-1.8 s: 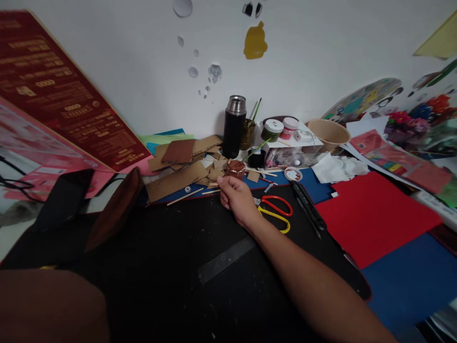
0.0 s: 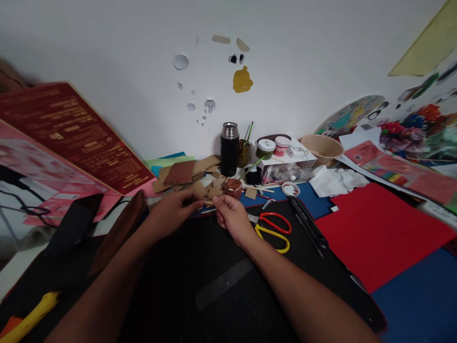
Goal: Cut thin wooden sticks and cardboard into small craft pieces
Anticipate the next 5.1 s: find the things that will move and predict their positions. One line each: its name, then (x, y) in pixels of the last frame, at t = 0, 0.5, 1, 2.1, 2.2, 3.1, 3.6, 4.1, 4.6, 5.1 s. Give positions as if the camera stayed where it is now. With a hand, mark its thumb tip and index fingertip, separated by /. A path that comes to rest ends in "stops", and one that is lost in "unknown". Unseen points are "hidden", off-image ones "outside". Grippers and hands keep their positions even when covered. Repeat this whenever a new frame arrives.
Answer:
left hand: (205, 202)/(202, 207) (204, 200)/(202, 208) (204, 200)/(199, 209) (211, 198)/(202, 211) (210, 197)/(203, 210) (209, 197)/(213, 195) (204, 195)/(208, 196) (205, 197)/(209, 199) stops
right hand: (212, 196)/(215, 207) (212, 197)/(214, 209) (211, 198)/(210, 208) (214, 195)/(217, 207) (214, 195)/(215, 207) (203, 205)/(206, 213) (203, 204)/(204, 213) (203, 205)/(205, 213) stops

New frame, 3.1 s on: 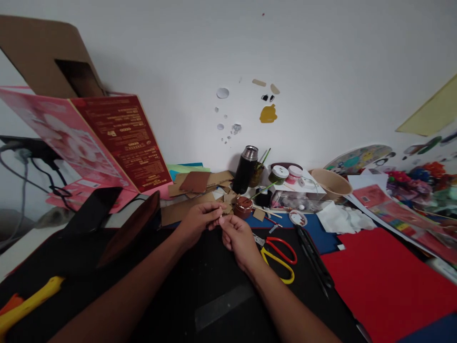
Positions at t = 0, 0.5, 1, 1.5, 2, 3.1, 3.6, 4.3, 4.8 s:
left hand: (226, 210)/(226, 209) (222, 207)/(222, 209) (222, 209)/(223, 212) (222, 211)/(221, 213) (221, 212)/(220, 214) (221, 212)/(218, 214) stops

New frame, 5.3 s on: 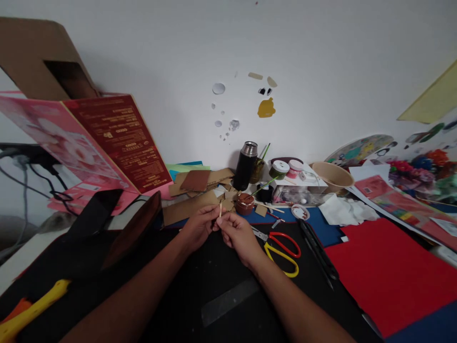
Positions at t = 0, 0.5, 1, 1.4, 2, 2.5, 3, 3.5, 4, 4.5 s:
short wooden stick: (221, 211) (219, 210) (219, 210) (221, 211) (219, 212) (215, 221) (207, 225) (209, 227) (198, 222) (201, 220)
left hand: (223, 209)/(224, 211) (223, 210)/(219, 211) (223, 210)/(218, 214) (223, 210)/(224, 213) (223, 207)/(222, 209) (215, 224)/(210, 225) (213, 232)/(210, 237) (212, 233)/(211, 236) (202, 224)/(202, 228) (204, 225)/(204, 230)
right hand: (217, 218)/(219, 226) (218, 217)/(217, 227) (218, 217)/(217, 226) (217, 218)/(218, 226) (217, 218)/(217, 225) (220, 217)/(218, 225) (219, 216)/(217, 227) (218, 217)/(217, 226) (203, 238)/(203, 244) (218, 240)/(221, 248)

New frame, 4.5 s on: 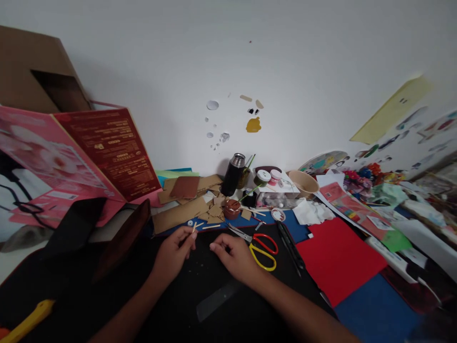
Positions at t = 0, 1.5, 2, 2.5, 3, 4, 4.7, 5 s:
short wooden stick: (194, 228) (193, 228) (190, 226) (202, 250) (190, 231) (195, 228) stops
clear plastic ruler: (219, 299) (215, 278) (210, 267) (204, 257) (197, 247) stops
left hand: (198, 232)/(197, 236) (199, 231)/(196, 235) (194, 230)/(193, 234) (202, 252)/(205, 254) (193, 234)/(192, 236) (199, 233)/(197, 234) stops
right hand: (211, 245)/(213, 252) (228, 282)/(232, 266) (223, 274)/(228, 258) (197, 255)/(200, 245) (202, 243)/(204, 242) (222, 261)/(224, 261) (263, 219)/(263, 224) (277, 191)/(279, 185)

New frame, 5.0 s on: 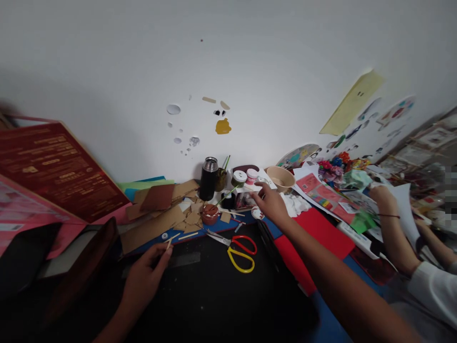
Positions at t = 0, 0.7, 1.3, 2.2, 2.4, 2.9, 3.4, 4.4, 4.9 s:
short wooden stick: (169, 244) (170, 242) (171, 242) (172, 242) (172, 242) (173, 243) (174, 244) (175, 244) (188, 254)
small cardboard square: (226, 217) (226, 217) (226, 217) (226, 217) (226, 217) (225, 217) (226, 215) (196, 274) (197, 270)
left hand: (172, 248)/(172, 250) (173, 247)/(173, 249) (174, 247)/(173, 251) (173, 247)/(174, 251) (175, 247)/(174, 252) (175, 249)/(175, 252) (175, 249)/(176, 253) (176, 251)/(178, 254) (185, 258)/(186, 259)
right hand: (251, 192)/(254, 185) (248, 182)/(255, 171) (248, 180)/(255, 171) (252, 180)/(257, 171) (243, 202)/(243, 203) (229, 220)/(230, 215) (228, 219)/(229, 216) (201, 277)/(194, 270) (202, 272)/(197, 268)

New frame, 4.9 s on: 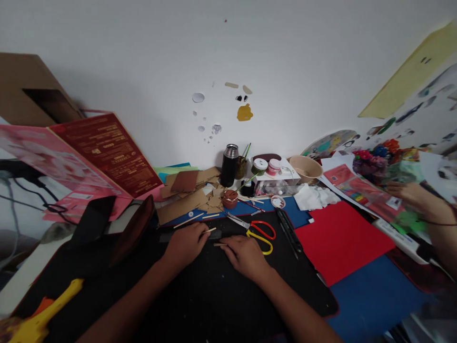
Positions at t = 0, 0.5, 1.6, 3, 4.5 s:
larger cardboard piece: hidden hidden (198, 218) (215, 230) (206, 217)
left hand: (208, 233)/(208, 235) (213, 205)/(216, 205) (201, 221)/(197, 221) (208, 227)/(211, 224) (203, 219)/(204, 208)
right hand: (223, 248)/(219, 244) (224, 246)/(219, 242) (225, 246)/(219, 242) (222, 226)/(225, 236) (222, 228)/(222, 237)

